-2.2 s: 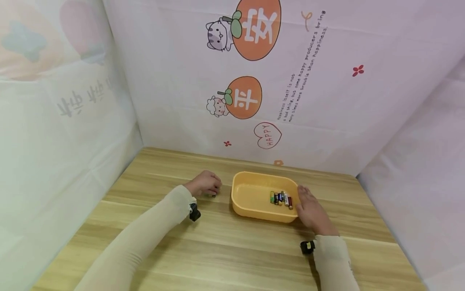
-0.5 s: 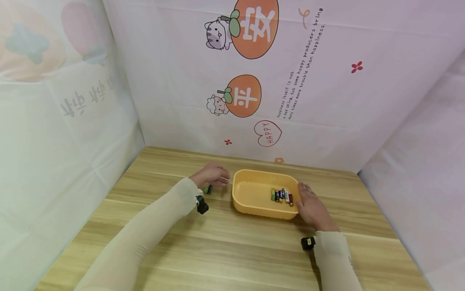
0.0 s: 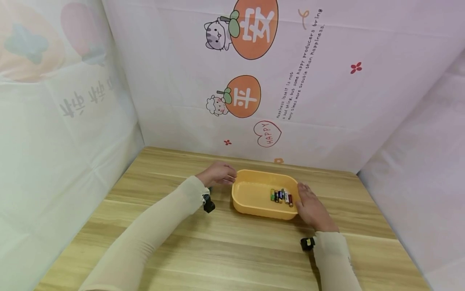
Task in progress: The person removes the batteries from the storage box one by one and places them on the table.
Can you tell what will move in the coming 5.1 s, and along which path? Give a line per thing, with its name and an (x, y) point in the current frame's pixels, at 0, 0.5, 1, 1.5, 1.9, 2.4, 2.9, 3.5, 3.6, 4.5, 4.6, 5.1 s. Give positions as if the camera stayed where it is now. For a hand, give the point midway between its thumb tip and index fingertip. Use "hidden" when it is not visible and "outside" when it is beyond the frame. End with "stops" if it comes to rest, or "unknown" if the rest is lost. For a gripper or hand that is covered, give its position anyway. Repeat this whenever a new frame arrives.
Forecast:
left hand: (241, 173) (252, 174) (260, 176) (265, 177) (268, 180) (270, 184) (278, 189) (279, 192) (279, 193) (275, 194) stops

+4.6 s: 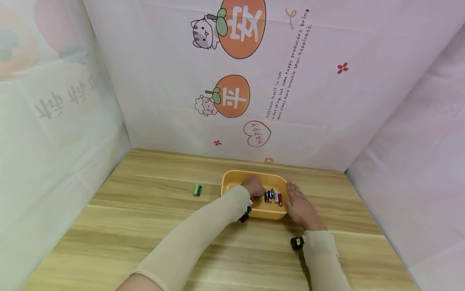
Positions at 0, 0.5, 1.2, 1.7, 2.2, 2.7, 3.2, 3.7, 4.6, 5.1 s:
green and gold battery: (259, 197) (259, 198) (260, 192) (258, 187) (253, 187) (246, 187) (239, 185) (232, 184) (215, 185) (203, 184)
left hand: (265, 194) (264, 194) (266, 189) (264, 184) (260, 183) (253, 183) (246, 182) (238, 180) (222, 181) (209, 180)

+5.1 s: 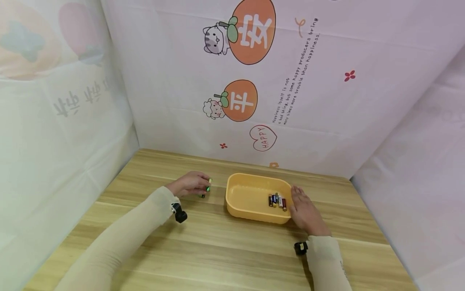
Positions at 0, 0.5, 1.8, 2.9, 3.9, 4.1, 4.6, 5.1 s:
green and gold battery: (209, 185) (203, 185) (196, 189) stops
left hand: (215, 182) (209, 183) (203, 186) (203, 186) (202, 186) (202, 184) (210, 176) (221, 173)

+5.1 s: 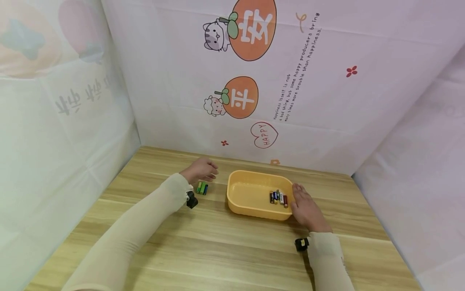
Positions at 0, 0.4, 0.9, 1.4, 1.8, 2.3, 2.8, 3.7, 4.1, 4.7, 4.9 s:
left hand: (222, 170) (231, 168) (241, 168) (251, 173) (256, 175) (262, 181) (264, 186) (271, 193) (272, 195) (277, 197) (275, 197)

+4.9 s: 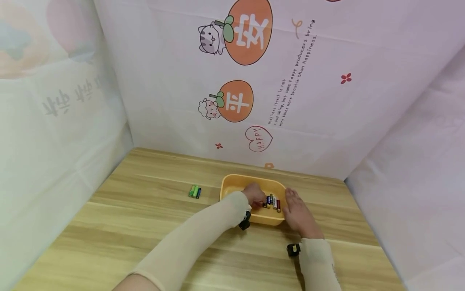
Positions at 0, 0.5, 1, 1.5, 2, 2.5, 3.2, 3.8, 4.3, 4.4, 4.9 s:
black battery: (264, 203) (262, 205) (256, 204) (255, 200) (257, 198) (255, 196) (251, 195) (245, 193) (240, 190) (239, 191) (232, 188)
left hand: (269, 201) (265, 204) (261, 203) (261, 198) (265, 196) (263, 193) (258, 189) (252, 187) (247, 185) (246, 185) (240, 183)

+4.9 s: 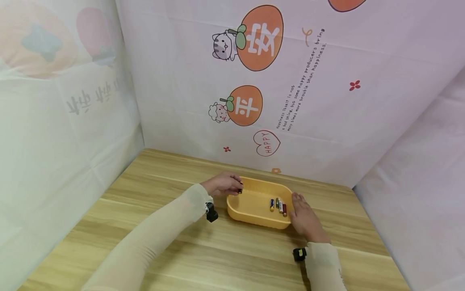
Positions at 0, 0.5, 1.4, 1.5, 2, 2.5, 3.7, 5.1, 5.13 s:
black battery: (240, 190) (232, 188) (209, 186) (206, 186) (198, 188) (195, 189) stops
left hand: (247, 185) (239, 183) (216, 181) (213, 182) (204, 184) (201, 184) stops

